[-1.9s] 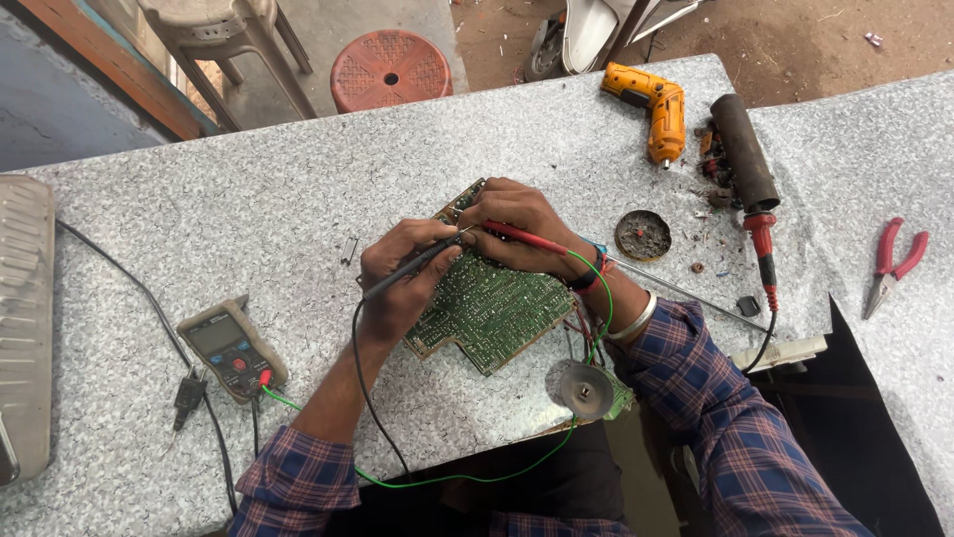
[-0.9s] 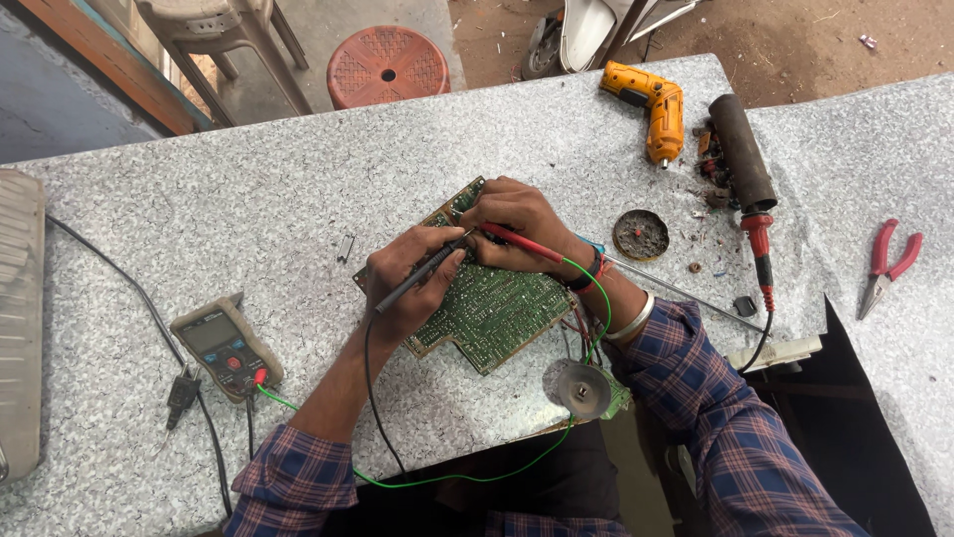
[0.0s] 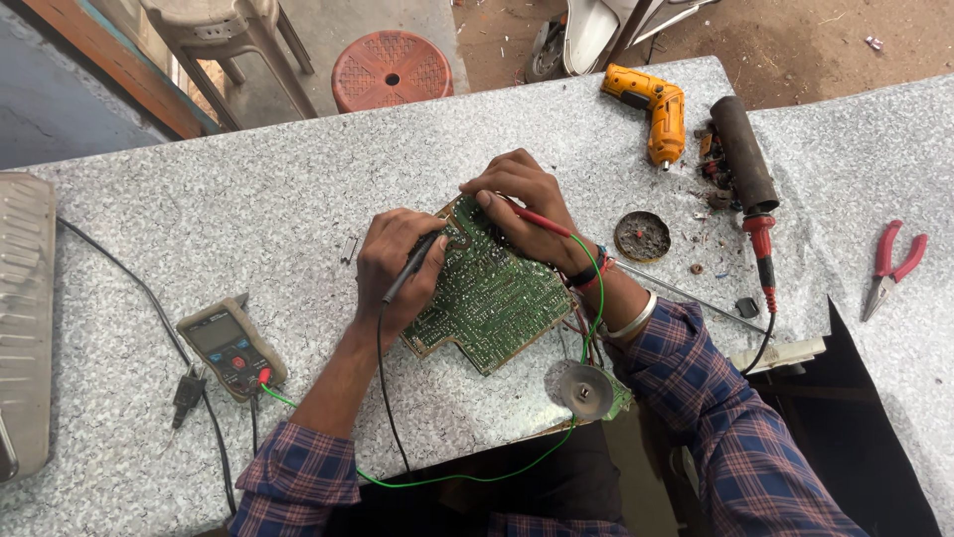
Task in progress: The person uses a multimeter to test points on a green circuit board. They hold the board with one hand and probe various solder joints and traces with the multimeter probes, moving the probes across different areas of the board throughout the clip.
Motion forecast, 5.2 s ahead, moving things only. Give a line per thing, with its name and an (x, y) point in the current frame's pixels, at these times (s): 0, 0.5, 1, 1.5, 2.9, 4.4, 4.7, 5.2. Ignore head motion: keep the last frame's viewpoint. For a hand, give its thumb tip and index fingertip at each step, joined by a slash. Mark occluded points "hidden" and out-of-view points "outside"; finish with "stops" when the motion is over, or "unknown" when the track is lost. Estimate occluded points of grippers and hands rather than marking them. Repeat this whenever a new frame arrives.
red multimeter probe: (531, 216) (518, 225) (514, 228) (508, 239) (501, 255) (510, 248) (514, 248) (522, 245)
black multimeter probe: (411, 264) (411, 268) (408, 272) (401, 269) (395, 274) (393, 277) (397, 278) (407, 281)
right hand: (482, 199)/(468, 188) (476, 223)/(466, 208) (477, 229)/(468, 216) (467, 248)/(462, 240) (461, 274)/(450, 268) (467, 266)/(459, 262) (469, 263)/(459, 259) (476, 258)/(471, 255)

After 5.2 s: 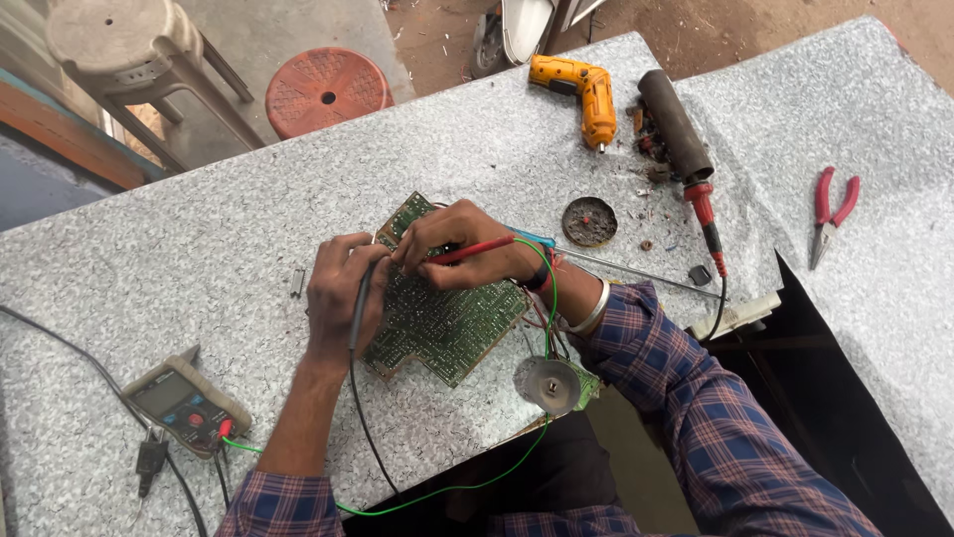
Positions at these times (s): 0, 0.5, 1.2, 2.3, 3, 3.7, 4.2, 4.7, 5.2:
red multimeter probe: (468, 251) (458, 231) (460, 244) (470, 231) (472, 230) (472, 229) (471, 230) (483, 223) (485, 220)
left hand: (389, 257)/(386, 253) (375, 261)/(372, 231) (406, 267)/(388, 251) (386, 260)/(376, 247) stops
right hand: (424, 272)/(418, 270) (409, 243)/(395, 222) (408, 260)/(397, 243) (424, 231)/(407, 216) (425, 232)/(408, 220) (424, 231)/(406, 219) (425, 232)/(408, 221) (435, 228)/(417, 222) (439, 226)/(425, 226)

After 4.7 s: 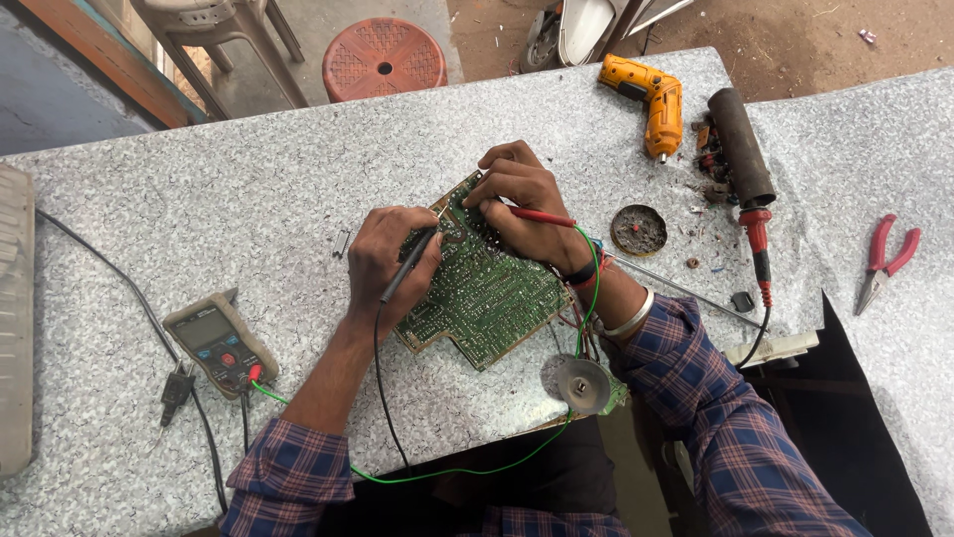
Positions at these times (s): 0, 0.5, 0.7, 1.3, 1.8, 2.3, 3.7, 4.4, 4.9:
red multimeter probe: (537, 215) (539, 212) (537, 214) (536, 215) (533, 215) (536, 213) (520, 224) (521, 230) (520, 233)
left hand: (436, 235)/(430, 221) (435, 236)/(431, 222) (435, 236)/(431, 222) (435, 236)/(431, 221) (437, 237)/(431, 220) (436, 237)/(430, 221) (442, 240)/(440, 218) (446, 247)/(443, 220) (449, 250)/(449, 229)
right hand: (488, 212)/(471, 203) (492, 211)/(478, 208) (494, 214)/(479, 212) (490, 214)/(475, 211) (489, 212)/(474, 209) (490, 210)/(475, 208) (459, 224)/(454, 207) (461, 230)/(460, 216) (462, 231)/(459, 219)

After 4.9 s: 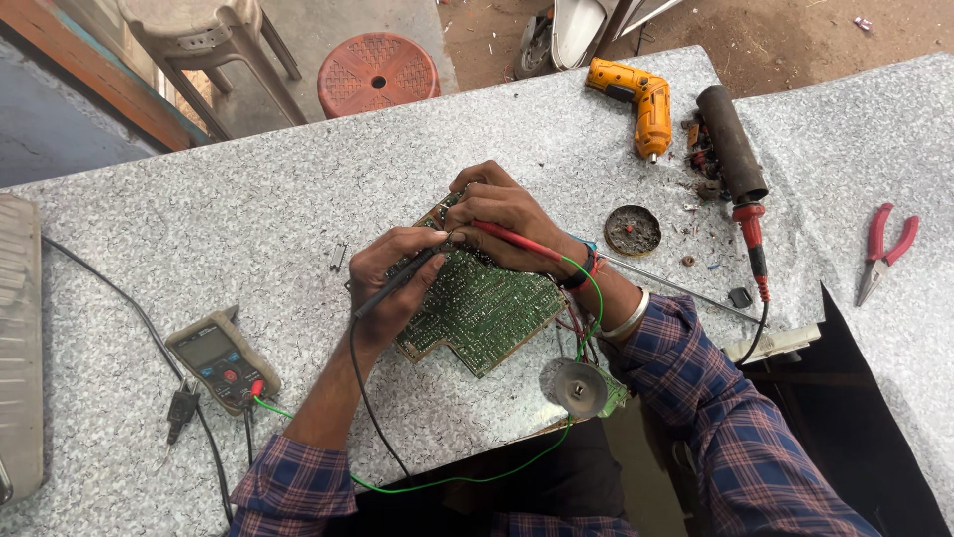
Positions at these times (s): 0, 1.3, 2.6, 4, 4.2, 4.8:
red multimeter probe: (513, 239) (508, 245) (491, 248) (506, 246) (507, 242) (531, 214)
black multimeter probe: (396, 279) (400, 281) (392, 289) (417, 285) (416, 282) (402, 279)
left hand: (442, 258)/(441, 238) (445, 255)/(431, 244) (434, 257)/(419, 247) (448, 257)/(437, 248) (447, 252)/(434, 244) (437, 250)/(426, 245)
right hand: (455, 239)/(451, 227) (458, 249)/(447, 234) (444, 250)/(439, 238) (460, 249)/(445, 229) (458, 242)/(451, 227) (476, 204)/(456, 197)

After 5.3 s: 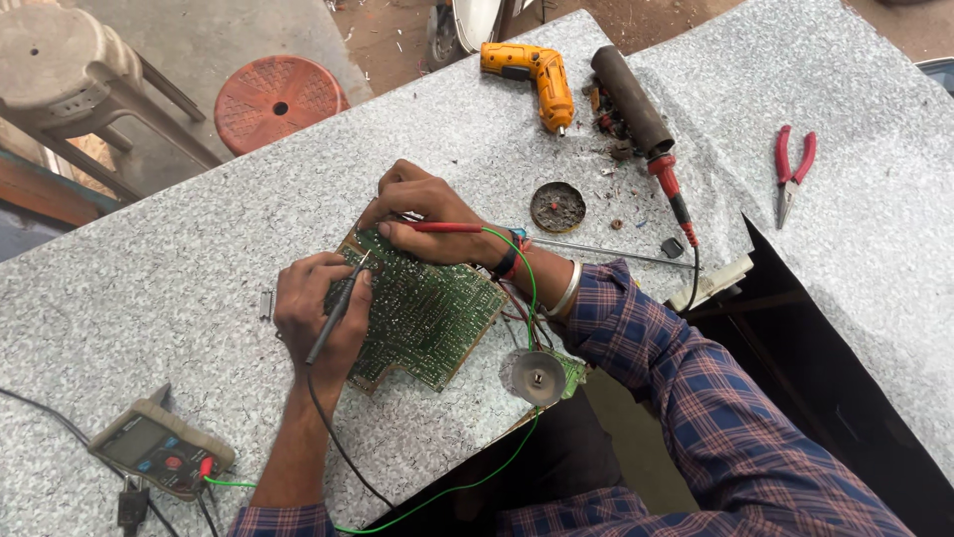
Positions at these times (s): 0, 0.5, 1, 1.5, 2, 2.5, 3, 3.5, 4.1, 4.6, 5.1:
green circuit board: (413, 309) (413, 309) (413, 309) (413, 309) (413, 309) (413, 309) (413, 309) (411, 305) (429, 329) (453, 342) (431, 328)
red multimeter probe: (444, 227) (444, 226) (442, 228) (442, 229) (448, 227) (449, 228) (447, 229) (448, 221) (483, 234) (502, 240) (484, 232)
black multimeter probe: (335, 315) (335, 315) (334, 315) (334, 316) (341, 312) (345, 310) (344, 311) (342, 305) (322, 323) (327, 331) (310, 326)
left hand: (364, 276)/(353, 272) (365, 276)/(353, 271) (364, 276)/(351, 274) (364, 276)/(352, 273) (369, 275)/(358, 272) (369, 274)/(357, 273) (370, 273)/(358, 275) (364, 269)/(353, 269) (373, 262)/(367, 272) (391, 257)/(392, 272) (368, 258)/(364, 269)
right hand: (388, 233)/(367, 226) (395, 235)/(374, 229) (397, 237)/(377, 232) (395, 239)/(378, 236) (397, 237)/(382, 233) (401, 239)/(383, 236) (400, 241)/(383, 236) (400, 232)/(383, 229) (418, 243)/(397, 248) (425, 244)/(395, 251) (411, 233)/(387, 238)

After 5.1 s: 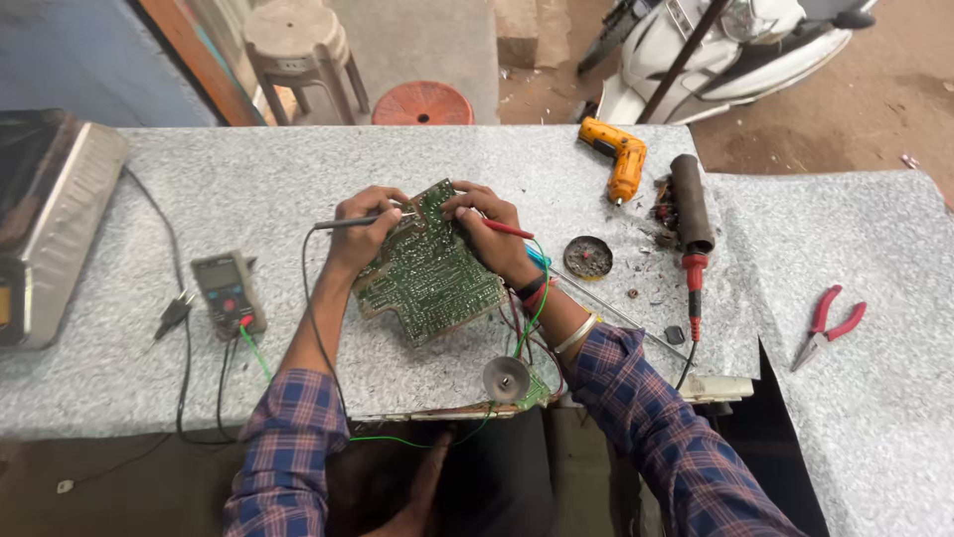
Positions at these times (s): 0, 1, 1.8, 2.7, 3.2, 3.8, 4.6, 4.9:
green circuit board: (429, 268) (433, 267) (396, 280) stops
red multimeter probe: (502, 227) (512, 236) (458, 211) (480, 217) stops
black multimeter probe: (352, 222) (369, 235) (324, 226) (321, 229) stops
left hand: (413, 198)/(406, 206) (405, 228)/(399, 229) (378, 227)/(379, 228) (374, 224)/(374, 230) (375, 224)/(377, 229) (374, 220)/(368, 234) stops
right hand: (451, 201)/(433, 197) (471, 227)/(456, 222) (404, 210)/(398, 213) (436, 220)/(433, 221) stops

